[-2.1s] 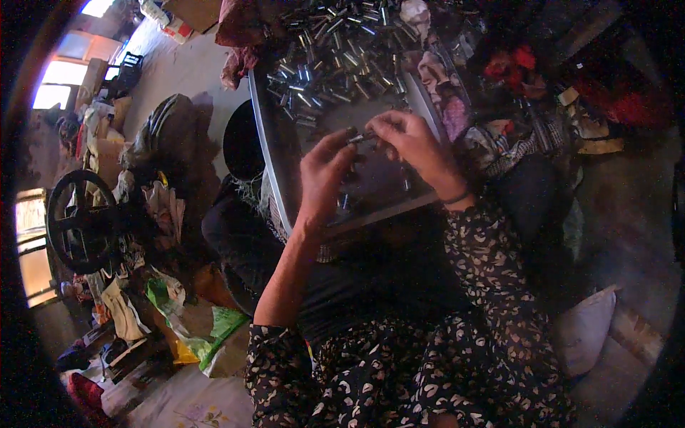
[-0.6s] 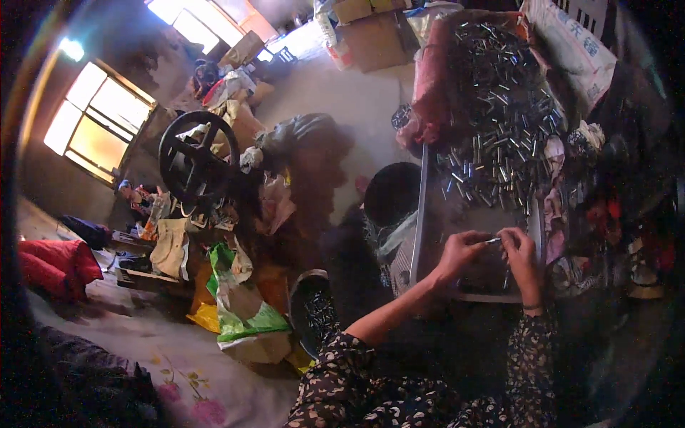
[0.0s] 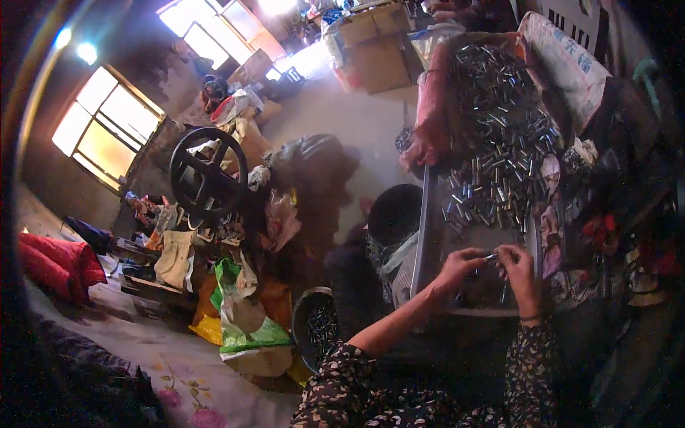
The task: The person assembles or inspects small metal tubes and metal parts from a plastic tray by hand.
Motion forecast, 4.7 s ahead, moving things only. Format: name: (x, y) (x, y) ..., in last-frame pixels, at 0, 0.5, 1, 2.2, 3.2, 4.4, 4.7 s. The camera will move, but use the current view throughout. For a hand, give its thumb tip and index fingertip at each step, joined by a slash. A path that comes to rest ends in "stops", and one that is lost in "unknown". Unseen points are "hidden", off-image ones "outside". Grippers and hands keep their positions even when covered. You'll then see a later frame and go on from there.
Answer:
small metal tube: (490, 257) (492, 258) (499, 260) (496, 264) (554, 250) hidden hidden
left hand: (483, 260)/(484, 255) (485, 261)/(487, 257) (491, 261)/(493, 259) (496, 258)/(502, 263) (554, 252)/(552, 253) (549, 211)/(552, 212) (555, 204)/(552, 209)
right hand: (501, 250)/(498, 251) (501, 250)/(497, 254) (507, 253)/(504, 255) (579, 243)/(580, 240) (566, 243)/(561, 240) unknown

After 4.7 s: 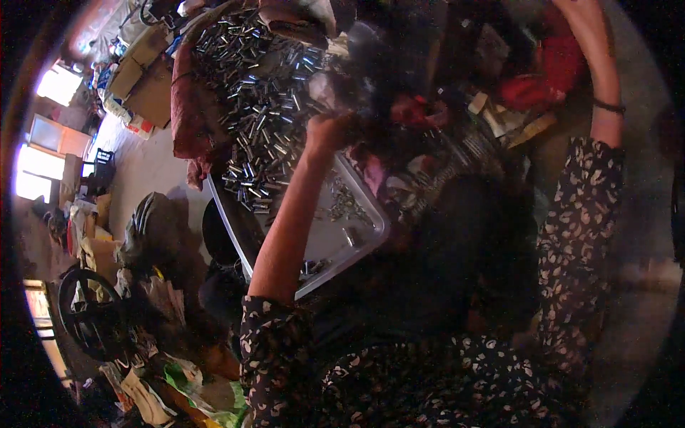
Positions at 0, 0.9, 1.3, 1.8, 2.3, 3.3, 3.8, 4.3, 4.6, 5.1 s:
press handwheel with red cloth wrap: (551, 48) (528, 49) (510, 51) stops
handful of metal tubes: hidden hidden hidden (292, 253) (242, 265) hidden hidden hidden hidden hidden
left hand: (351, 112)/(354, 117) (328, 112)/(331, 118) (298, 212)/(298, 194) (273, 235)/(288, 231) (219, 256)/(231, 238) (281, 215)/(284, 203) (293, 194)/(287, 186) (309, 186)/(304, 179) (310, 184)/(299, 173) (333, 184)/(327, 177)
right hand: outside (476, 63)/(493, 53) (345, 236)/(344, 231) (288, 200)/(288, 193) (274, 207)/(272, 206) (316, 191)/(310, 189) (320, 184)/(315, 182) (326, 180)/(323, 176) (324, 171)/(321, 167) (352, 162)/(351, 153)

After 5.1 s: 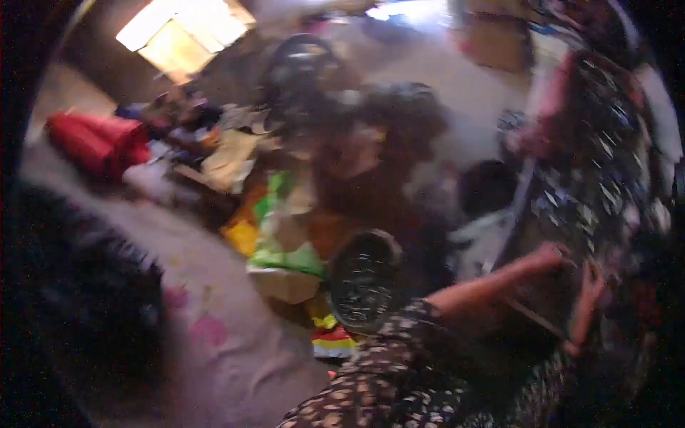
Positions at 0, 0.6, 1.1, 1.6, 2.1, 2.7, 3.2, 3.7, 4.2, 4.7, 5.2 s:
handful of metal tubes: hidden (542, 264) (545, 267) (549, 270) (541, 259) (545, 262) (553, 277) hidden hidden hidden hidden
left hand: (568, 263)/(566, 254) (554, 259)/(554, 255) (557, 265)/(553, 261) (556, 263)/(553, 263) (555, 259)/(553, 262) (557, 265)/(554, 266) (561, 277)/(558, 276) (593, 254)/(597, 249) (606, 243)/(603, 249) (614, 245)/(607, 247) (600, 221)/(601, 228)
right hand: (586, 266)/(589, 260) (568, 259)/(566, 258) (571, 259)/(569, 259) (570, 261)/(566, 261) stops

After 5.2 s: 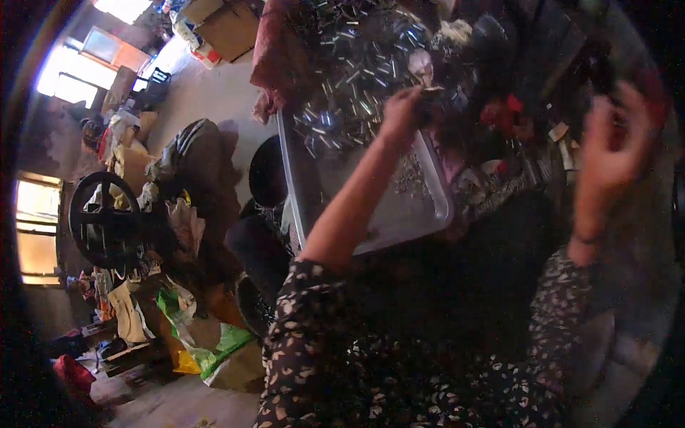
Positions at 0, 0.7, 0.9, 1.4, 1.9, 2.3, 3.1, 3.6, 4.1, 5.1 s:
handful of metal tubes: hidden (292, 169) (290, 173) hidden hidden hidden (354, 187) (358, 190) (361, 194) (377, 196)
small metal tube: hidden hidden hidden hidden (384, 163) (384, 160) (374, 167) (365, 171) (376, 175) (382, 180)
left hand: (420, 87)/(428, 91) (287, 155)/(293, 141) (285, 163)/(296, 151) (322, 173)/(322, 163) (333, 166)/(332, 160) (331, 161)/(330, 157) (361, 178)/(363, 174) (359, 175)/(364, 171) (369, 182)/(371, 178) (380, 183)/(385, 183)
right hand: (598, 99)/(613, 86) (346, 161)/(343, 158) (350, 159)/(350, 157) (373, 165)/(368, 155) (387, 164)/(381, 160) (385, 163)/(380, 158) (380, 169)/(376, 163) (388, 161)/(386, 148) (385, 163)/(387, 163) (393, 166)/(390, 171)

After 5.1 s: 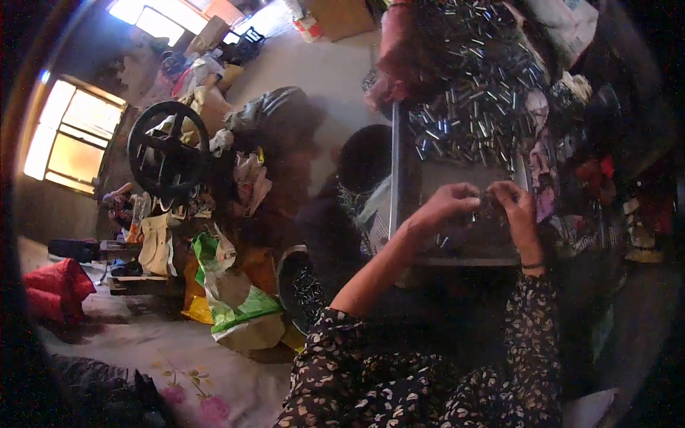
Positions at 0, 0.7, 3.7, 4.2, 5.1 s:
handful of metal tubes: hidden hidden (434, 196) (405, 200) hidden
left hand: (479, 199)/(480, 200) (485, 199)/(483, 201) (430, 184)/(440, 185) (392, 177)/(404, 172) (418, 240)/(423, 233)
right hand: (496, 187)/(489, 191) (507, 188)/(507, 184) (481, 173)/(478, 153) (492, 180)/(491, 176) (466, 205)/(467, 195)

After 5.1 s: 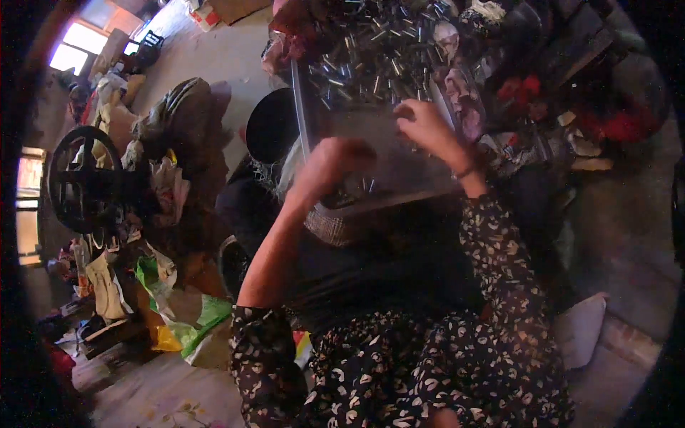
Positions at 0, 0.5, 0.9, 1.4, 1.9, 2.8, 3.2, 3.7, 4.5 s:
small metal tube: (398, 116) (404, 118) (401, 121) (400, 123) (398, 125) (389, 131) (387, 132) (390, 136) (390, 137)
left hand: (366, 156)/(368, 150) (359, 178)/(357, 179) (362, 181)/(360, 180) (367, 183)/(366, 181) (378, 145)/(376, 143) (379, 138)/(382, 135) (378, 139)/(381, 139) (380, 142)/(383, 142) (383, 147)/(386, 144)
right hand: (401, 119)/(399, 111) (409, 122)/(405, 115) (402, 126)/(401, 120) (402, 125)/(398, 119) (400, 129)/(395, 113) (406, 125)/(400, 119) (404, 126)/(400, 122) (401, 127)/(398, 122) (403, 127)/(397, 131)

